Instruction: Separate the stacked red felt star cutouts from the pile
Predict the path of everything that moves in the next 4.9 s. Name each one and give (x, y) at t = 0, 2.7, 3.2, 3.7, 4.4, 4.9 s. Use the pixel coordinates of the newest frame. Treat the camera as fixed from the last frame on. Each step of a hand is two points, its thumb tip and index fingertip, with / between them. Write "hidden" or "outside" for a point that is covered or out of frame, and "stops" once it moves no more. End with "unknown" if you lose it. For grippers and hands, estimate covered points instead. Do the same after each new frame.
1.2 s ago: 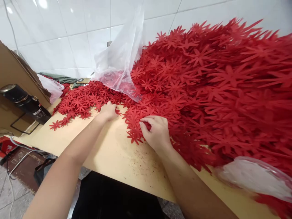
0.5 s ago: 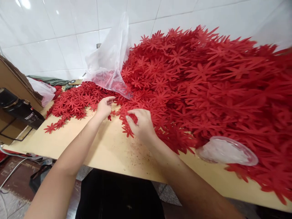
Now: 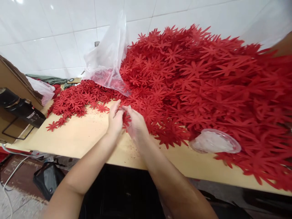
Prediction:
stack of red felt star cutouts: (124, 114) hidden hidden (117, 113) (131, 118) (140, 120)
left hand: (122, 109)/(122, 100) (125, 100)/(135, 95) (119, 104)/(126, 97) (117, 104)/(124, 100) (129, 111)/(130, 110) (138, 114)/(138, 112)
right hand: (125, 105)/(120, 107) (121, 96)/(119, 86) (119, 102)/(118, 97) (116, 102)/(119, 99) (207, 108)/(202, 115) (204, 125)/(204, 132)

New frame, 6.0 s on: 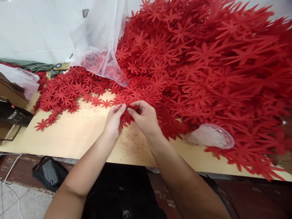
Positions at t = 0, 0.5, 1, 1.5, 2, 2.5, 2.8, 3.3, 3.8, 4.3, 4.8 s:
stack of red felt star cutouts: (125, 114) (121, 109) (124, 109) (120, 108) (121, 110) (120, 110) (120, 109) (123, 108) (120, 109) (122, 109) (121, 112)
left hand: (126, 104)/(125, 106) (125, 106)/(123, 105) (121, 105)/(122, 103) (123, 105)/(119, 105) (124, 104)/(120, 108) (122, 106)/(118, 107) (123, 105)/(119, 104) (124, 106)/(121, 104) (120, 107)/(119, 102) (120, 107)/(122, 105) (127, 108)/(122, 110)
right hand: (126, 109)/(129, 107) (126, 105)/(126, 101) (128, 104)/(126, 103) (119, 110)/(124, 101) (120, 105)/(123, 103) (138, 92)/(140, 101) (131, 95)/(139, 108) (124, 106)/(126, 105) (131, 97)/(136, 106) (130, 97)/(134, 106) (135, 95)/(139, 97)

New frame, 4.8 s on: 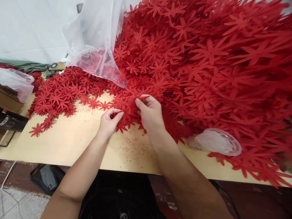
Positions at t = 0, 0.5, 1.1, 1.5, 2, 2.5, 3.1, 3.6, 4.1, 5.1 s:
stack of red felt star cutouts: (120, 116) (118, 114) (119, 114) (123, 115) (119, 115) (117, 113) (116, 112) (120, 116) (120, 116) (126, 116)
left hand: (126, 112)/(121, 113) (125, 110)/(119, 113) (123, 111)/(119, 112) (124, 113)/(121, 113) (123, 112)/(121, 111) (119, 108)/(116, 114) (120, 110)/(119, 105) (122, 109)/(121, 113) (126, 116)/(123, 111) (130, 119)/(128, 116)
right hand: (134, 98)/(139, 100) (136, 98)/(138, 92) (140, 98)/(149, 87) (124, 108)/(127, 109) (129, 105)/(134, 111) (140, 100)/(143, 105) (143, 99)/(142, 99) (117, 116)/(118, 112) (140, 100)/(137, 103) (128, 109)/(130, 107)

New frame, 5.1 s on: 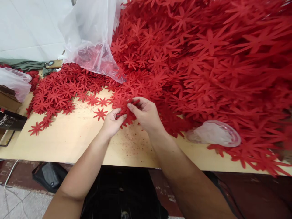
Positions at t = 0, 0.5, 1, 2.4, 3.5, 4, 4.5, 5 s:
stack of red felt star cutouts: (125, 111) (124, 110) (125, 113) hidden (107, 118) (102, 121) (106, 111) (110, 114)
left hand: (129, 114)/(126, 111) (130, 112)/(124, 109) (129, 113)/(124, 111) (100, 105)/(121, 104) (99, 107)/(116, 98) (96, 110)/(100, 97) (100, 107)/(109, 98) (105, 104)/(115, 99)
right hand: (127, 104)/(129, 102) (128, 101)/(132, 109) (131, 99)/(134, 109) (110, 116)/(110, 100) (104, 118)/(104, 96) (91, 125)/(93, 99) (95, 109)/(95, 97) (106, 94)/(108, 89)

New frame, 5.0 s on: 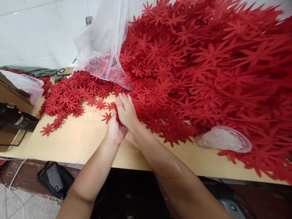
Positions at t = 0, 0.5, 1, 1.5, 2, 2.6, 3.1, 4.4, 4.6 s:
stack of red felt star cutouts: (119, 117) (125, 119) (125, 120) (126, 120) (125, 120) (131, 118) stops
left hand: (114, 108)/(124, 103) (120, 109)/(128, 109) (119, 109)/(123, 110) (120, 110)/(121, 112) (125, 112)/(124, 107) (135, 113)/(133, 113) (132, 112)/(129, 111) stops
right hand: (116, 98)/(117, 94) (125, 99)/(121, 102) (128, 118)/(126, 115) (134, 113)/(138, 116) (139, 110)/(148, 111) (137, 113)/(140, 109) (152, 98)/(156, 98) (148, 99)/(152, 93) (126, 120)/(128, 117)

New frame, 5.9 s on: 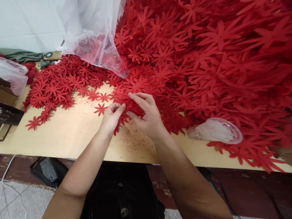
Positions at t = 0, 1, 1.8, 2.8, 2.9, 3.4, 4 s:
stack of red felt star cutouts: (126, 109) (126, 110) (117, 109) (128, 108) (126, 107) (129, 110) (128, 110)
left hand: (128, 103)/(121, 110) (127, 106)/(122, 101) (115, 99)/(114, 97) (130, 106)/(126, 108) (130, 107)/(125, 108) (133, 107)/(128, 108) (130, 109)/(127, 111)
right hand: (129, 111)/(127, 97) (156, 91)/(149, 101) (147, 99)/(158, 89) (138, 101)/(128, 100) (129, 107)/(131, 105) (132, 104)/(137, 108) (147, 95)/(146, 101)

